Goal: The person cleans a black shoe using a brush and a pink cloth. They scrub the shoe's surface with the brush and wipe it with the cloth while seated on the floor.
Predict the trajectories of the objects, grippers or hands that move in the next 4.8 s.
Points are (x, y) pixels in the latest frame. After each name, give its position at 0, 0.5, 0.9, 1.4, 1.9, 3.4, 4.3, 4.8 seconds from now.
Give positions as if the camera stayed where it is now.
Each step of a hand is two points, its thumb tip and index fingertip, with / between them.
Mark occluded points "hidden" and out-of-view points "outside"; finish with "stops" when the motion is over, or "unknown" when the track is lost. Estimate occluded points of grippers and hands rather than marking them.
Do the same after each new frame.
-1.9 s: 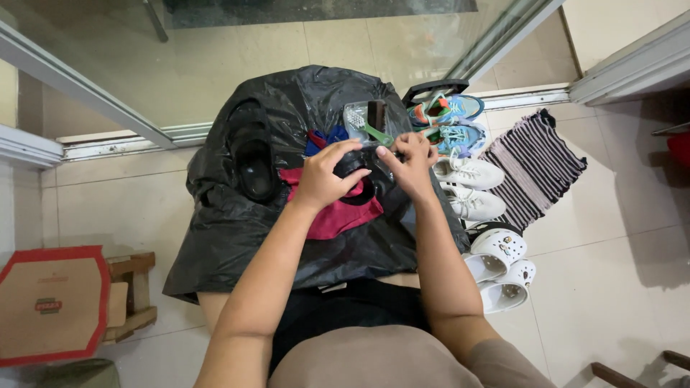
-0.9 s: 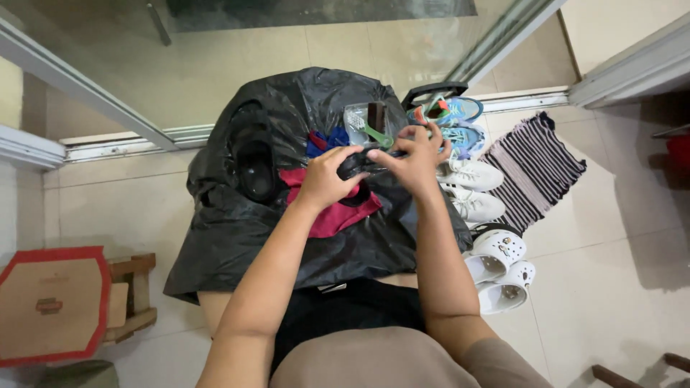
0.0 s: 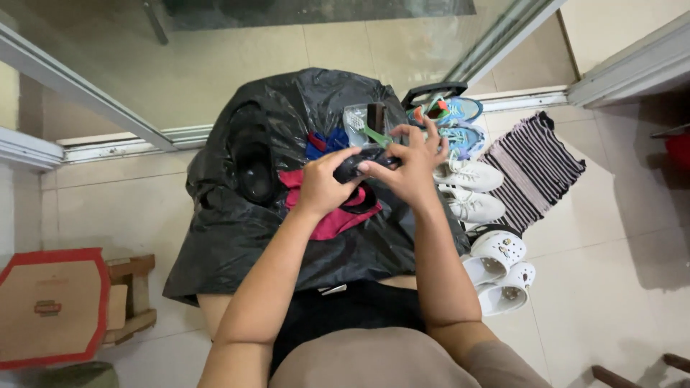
right hand: (357, 166)/(386, 165) (372, 154)/(398, 156) (352, 165)/(384, 165) (369, 157)/(398, 159) (350, 166)/(378, 161) (341, 167)/(365, 164) (363, 152)/(387, 152) (362, 155)/(386, 153)

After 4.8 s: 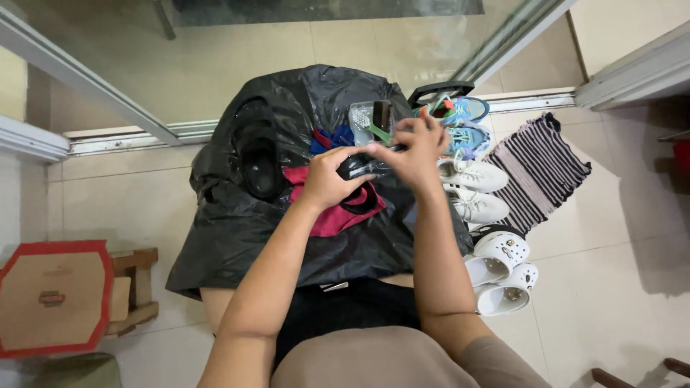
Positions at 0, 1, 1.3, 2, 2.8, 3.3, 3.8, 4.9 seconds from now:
black shoe: (355, 175) (344, 177) (337, 178) (333, 175) (331, 180) (337, 178) (340, 178) (331, 179)
black-handled brush: (387, 149) (367, 154) (358, 155) (368, 153) (352, 157) (351, 163) (356, 162) (367, 156)
left hand: (372, 180)/(368, 153) (361, 183)/(356, 154) (353, 184)/(348, 156) (347, 181)/(342, 152) (349, 178)/(345, 152) (353, 179)/(352, 152) (356, 181)/(355, 151) (348, 188)/(345, 152)
right hand: (365, 150)/(389, 149) (349, 157)/(369, 162) (338, 161)/(361, 162) (353, 154)/(371, 161) (326, 160)/(356, 160) (324, 163)/(358, 165) (332, 166)/(361, 162) (351, 153)/(365, 161)

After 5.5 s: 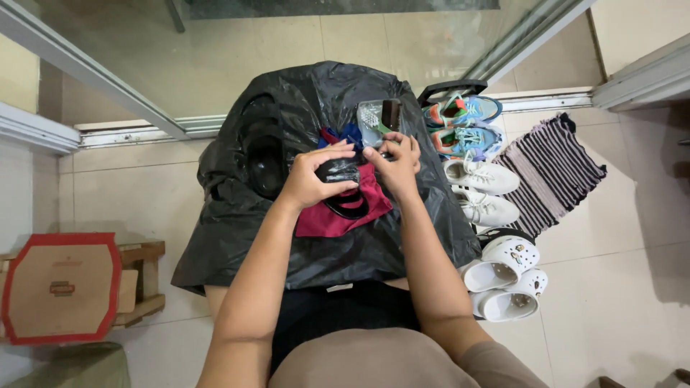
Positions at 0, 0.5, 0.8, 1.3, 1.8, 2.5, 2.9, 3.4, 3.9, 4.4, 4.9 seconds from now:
black shoe: (340, 178) (343, 180) (344, 178) (336, 173) (335, 161) (332, 156) (325, 159) (329, 161) stops
black-handled brush: (379, 154) (378, 157) (385, 156) (371, 154) (370, 164) (378, 165) (390, 145) (375, 138) (381, 141) (385, 134) (384, 141)
left hand: (356, 187)/(353, 156) (359, 188)/(358, 158) (358, 189)/(358, 160) (322, 167)/(332, 150) (329, 160)/(319, 145) (344, 170)/(330, 149) (331, 177)/(317, 154) (335, 180)/(321, 161) stops
right hand: (365, 152)/(380, 160) (357, 155)/(378, 160) (367, 152)/(388, 158) (365, 157)/(361, 158) (344, 191)/(352, 171) (381, 180)/(367, 163) (400, 165)/(400, 157) (387, 151)/(385, 143) (389, 147)/(388, 145) (402, 146)/(403, 143) (395, 156)/(399, 155)

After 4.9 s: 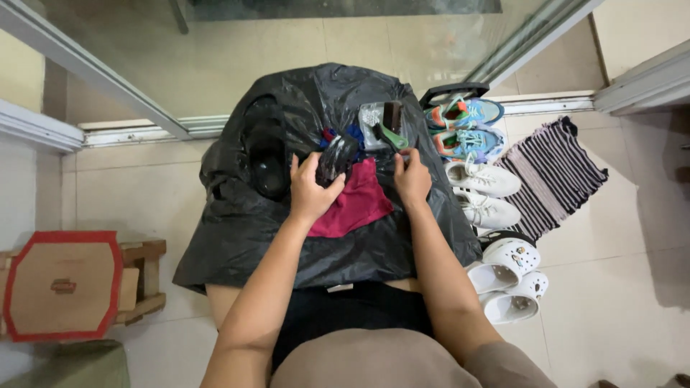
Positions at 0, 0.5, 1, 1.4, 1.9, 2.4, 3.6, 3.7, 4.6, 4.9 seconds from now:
black-handled brush: (388, 142) (395, 136) (381, 144) (375, 146) (386, 133) (380, 142) (356, 150) (358, 146) (364, 146) (368, 140)
left hand: (345, 178)/(330, 158) (344, 177)/(329, 153) (350, 179)/(337, 148) (352, 179)/(341, 151) (353, 178)/(340, 151) (353, 177)/(342, 152) (362, 180)/(349, 152) (362, 180)/(351, 152) (354, 179)/(345, 155) (350, 177)/(339, 151)
right hand: (399, 157)/(403, 157) (408, 150)/(412, 148) (357, 147)/(392, 133) (345, 149)/(381, 140) (367, 124)/(402, 124) (361, 126)/(394, 128) (354, 129)/(368, 137) (359, 122)/(376, 131) (372, 104)/(388, 116) (381, 99)/(400, 105)

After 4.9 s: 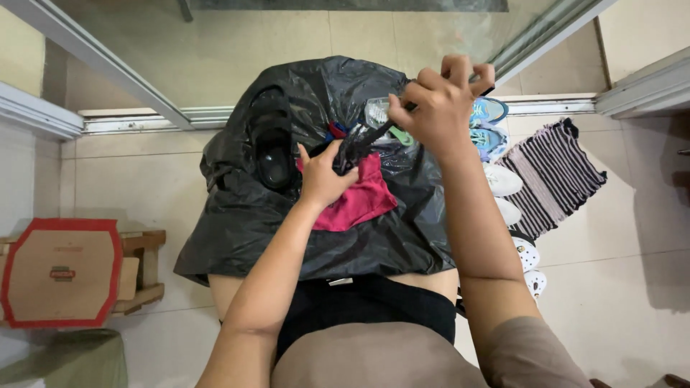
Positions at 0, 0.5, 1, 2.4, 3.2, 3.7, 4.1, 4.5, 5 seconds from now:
black shoe: (347, 154) (347, 152) (346, 155) (353, 169) stops
black-handled brush: (378, 131) (376, 136) (376, 132) (397, 144) (392, 145) (385, 151) (389, 150) (387, 151) (400, 149)
left hand: (357, 170)/(347, 143) (351, 174)/(342, 144) (355, 177)/(344, 150) (364, 186)/(357, 161) stops
right hand: (394, 90)/(412, 98) (365, 110)/(392, 123) (391, 92)/(415, 109) (392, 131)/(420, 140) (386, 136)/(410, 146) (371, 143)/(396, 147) (366, 150)/(394, 149) (374, 147)/(401, 150) (392, 138)/(420, 145)

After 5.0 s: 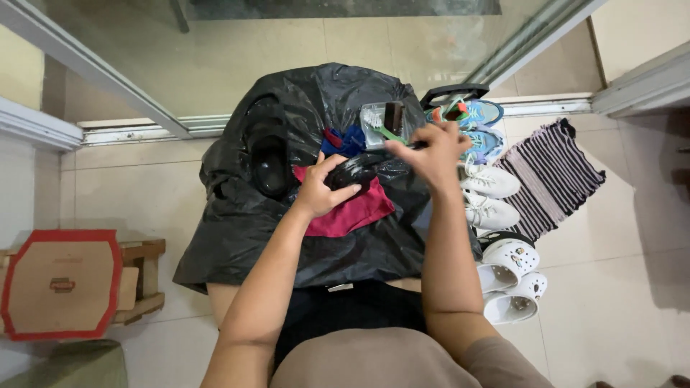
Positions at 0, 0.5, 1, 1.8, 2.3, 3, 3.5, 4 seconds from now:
black-handled brush: (392, 152) (394, 154) (387, 156) (391, 155) (405, 148) (392, 147) (393, 143) (366, 156)
right hand: (384, 141)/(412, 147) (381, 148)/(411, 151) (370, 156)/(400, 156) (375, 146)/(402, 152) (394, 136)/(422, 143) (370, 131)/(407, 137) (372, 122)/(409, 132) (350, 145)/(374, 145)

